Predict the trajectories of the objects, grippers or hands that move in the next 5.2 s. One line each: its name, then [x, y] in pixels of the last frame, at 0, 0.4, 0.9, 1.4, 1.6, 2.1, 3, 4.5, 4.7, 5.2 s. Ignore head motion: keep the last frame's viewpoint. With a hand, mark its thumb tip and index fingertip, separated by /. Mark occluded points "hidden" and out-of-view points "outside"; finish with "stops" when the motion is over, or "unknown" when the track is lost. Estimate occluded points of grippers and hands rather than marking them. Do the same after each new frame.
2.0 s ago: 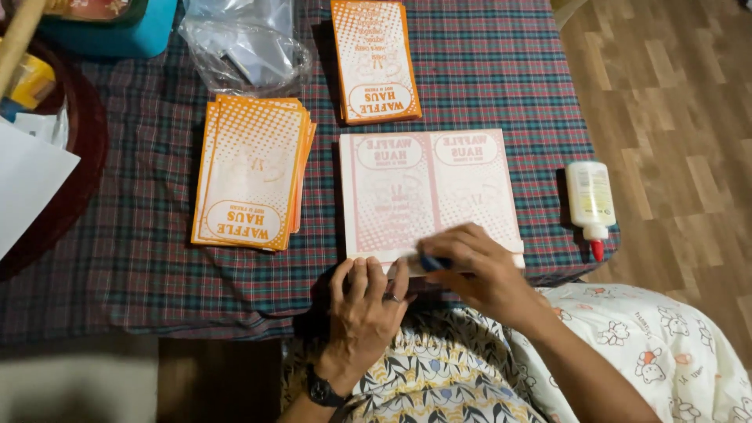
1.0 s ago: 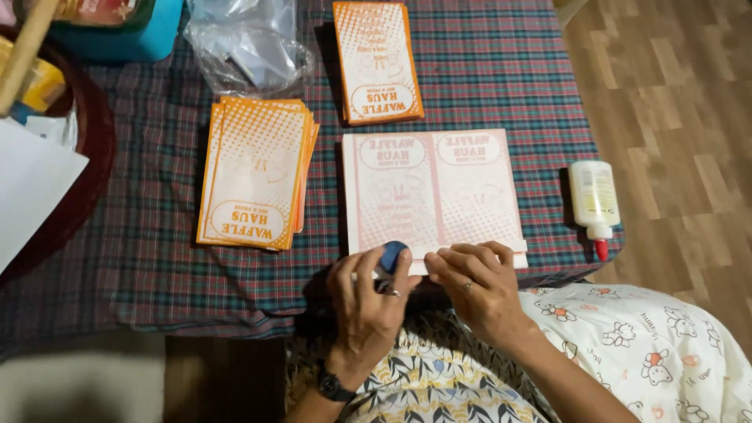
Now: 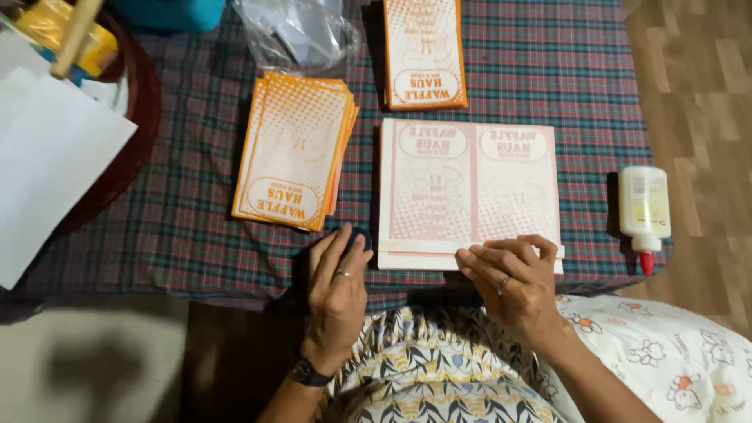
round blue cap: [351, 239] [377, 238] [348, 239] stops
printed Waffle Haus paper bag sheet: [472, 187] [472, 185] [473, 189] [475, 189] [478, 189] [476, 200] [454, 177] stops
left hand: [373, 254]/[369, 236] [380, 256]/[380, 240] [371, 252]/[377, 247] [377, 252]/[375, 264] [389, 245]/[382, 256] [403, 243]/[412, 236] [470, 263]/[467, 266] [498, 245]/[487, 251] [496, 247]/[485, 252] [499, 251]/[492, 232]
right hand: [461, 265]/[459, 256] [460, 265]/[460, 257] [460, 267]/[462, 255] [462, 265]/[458, 255] [458, 257]/[455, 248] [484, 261]/[473, 266] [519, 258]/[515, 256] [520, 248]/[522, 249] [520, 251]/[521, 251] [518, 250]/[534, 246]

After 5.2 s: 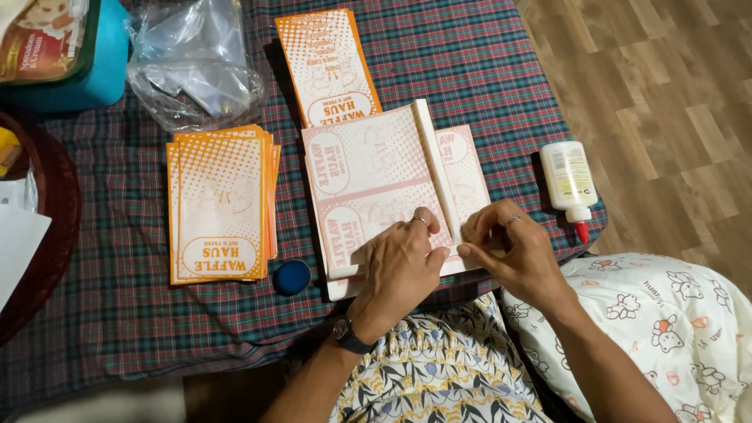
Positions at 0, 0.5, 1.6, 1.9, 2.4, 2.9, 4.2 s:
left hand: [443, 253]/[432, 236] [444, 256]/[433, 229] [357, 276]/[342, 280] [352, 275]/[336, 282] [351, 272]/[336, 283] [336, 271]/[334, 271] [300, 283]/[271, 277]
right hand: [460, 248]/[473, 241] [485, 267]/[463, 268] [436, 298]/[430, 261] [435, 296]/[430, 261] [425, 286]/[415, 267] stops

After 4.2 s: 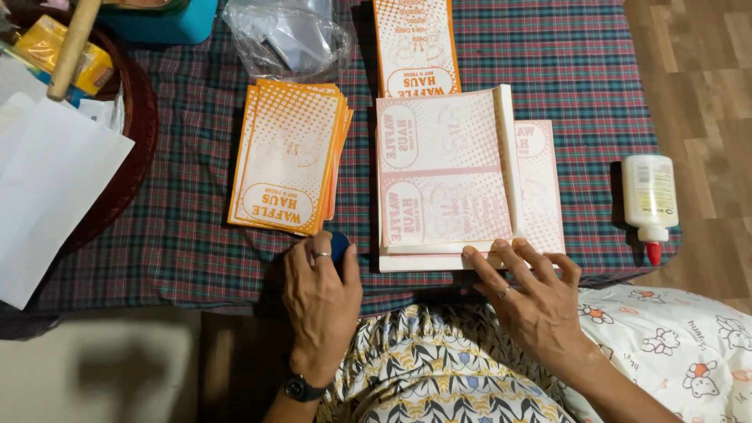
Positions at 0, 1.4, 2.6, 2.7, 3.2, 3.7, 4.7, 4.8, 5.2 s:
round blue cap: [336, 246] [466, 251] [454, 246] [407, 242] [456, 246] [463, 259] [520, 254] [550, 242] [538, 225]
printed Waffle Haus paper bag sheet: [447, 172] [443, 173] [442, 173] [443, 168] [442, 172] [444, 175] [448, 172] [440, 176] [417, 183]
left hand: [354, 247]/[328, 235] [479, 273]/[473, 244] [463, 256]/[464, 232] [425, 251]/[423, 230] [461, 263]/[468, 237] [450, 265]/[462, 239] [470, 280]/[456, 248] [470, 286]/[446, 249] [493, 282]/[492, 253]
right hand: [479, 274]/[470, 250] [512, 282]/[519, 240] [526, 274]/[514, 240] [534, 277]/[514, 236] [529, 272]/[521, 234] [499, 290]/[489, 244] [507, 270]/[523, 247] [530, 255]/[548, 235] [512, 238]/[535, 211]

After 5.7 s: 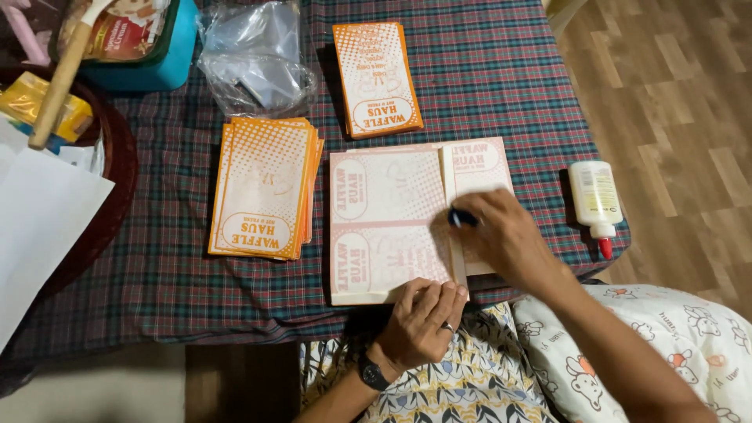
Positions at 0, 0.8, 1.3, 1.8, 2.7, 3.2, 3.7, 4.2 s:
round blue cap: [463, 217] [480, 161] stops
printed Waffle Haus paper bag sheet: [394, 223] [389, 246] [410, 281] [410, 287] [396, 303] [407, 296] [412, 295] [420, 297]
left hand: [459, 300]/[465, 291] [460, 312]/[454, 312] [431, 262]/[425, 228] [425, 255]/[419, 236] [395, 247]/[391, 243] [406, 268]/[402, 256] [412, 272]/[406, 259] [432, 264]/[420, 252]
right hand: [452, 229]/[454, 207] [466, 210]/[463, 211] [452, 272]/[446, 239] [454, 282]/[445, 255] [473, 302]/[464, 285] [471, 296]/[473, 280] [473, 298]/[475, 282] [494, 284]/[489, 259]

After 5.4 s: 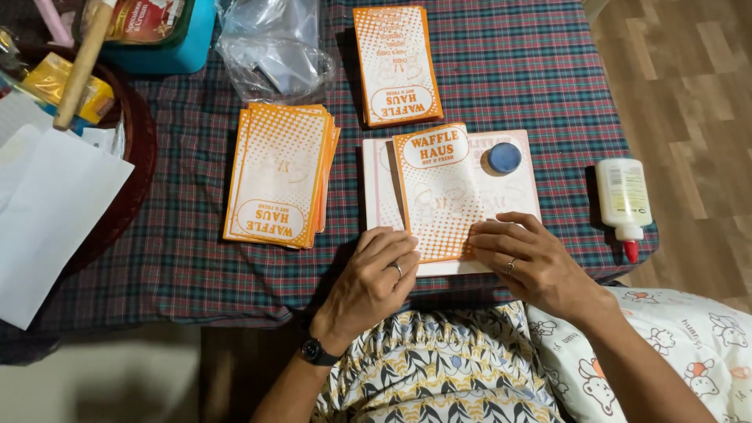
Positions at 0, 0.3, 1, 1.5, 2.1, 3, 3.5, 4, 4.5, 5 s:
round blue cap: [504, 157] [504, 157] [504, 157] [504, 157] [504, 157] [504, 157] [504, 157] [504, 157] [504, 157] [487, 157]
left hand: [421, 260]/[421, 258] [422, 256]/[420, 252] [423, 258]/[416, 228] [425, 257]/[420, 224] [426, 259]/[420, 224] [425, 266]/[417, 232] stops
right hand: [484, 256]/[468, 256] [481, 257]/[468, 256] [480, 261]/[467, 262] [481, 261]/[464, 261] [478, 254]/[469, 248] [479, 260]/[469, 228] [479, 256]/[469, 227] [475, 256]/[467, 226] [474, 257]/[465, 225] [496, 196]/[496, 174]

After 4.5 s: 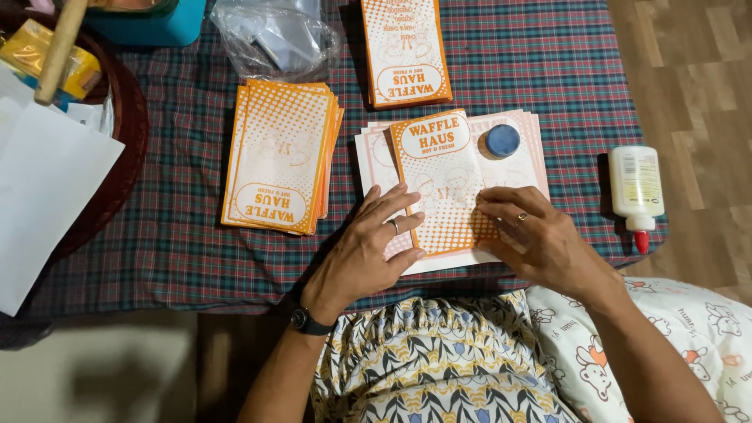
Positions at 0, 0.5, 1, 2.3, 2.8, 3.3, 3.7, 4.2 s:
round blue cap: [502, 140] [503, 141] [469, 226] [466, 140] [467, 151] [465, 204] [455, 141] [515, 216]
printed Waffle Haus paper bag sheet: [441, 183] [443, 185] [440, 182] [439, 184] [440, 187] [444, 206] [441, 203] [442, 187]
left hand: [425, 251]/[424, 223] [424, 251]/[427, 222] [423, 256]/[425, 227] [423, 254]/[437, 242] [424, 254]/[433, 247] [422, 269]/[431, 263] [424, 269]/[439, 257] [427, 256]/[432, 217]
right hand: [483, 244]/[476, 211] [508, 181]/[510, 159] [458, 233]/[452, 218] [448, 159]/[451, 133] [462, 161]/[456, 144] [460, 211]/[453, 190] [446, 162]/[444, 138] [495, 235]/[492, 209]

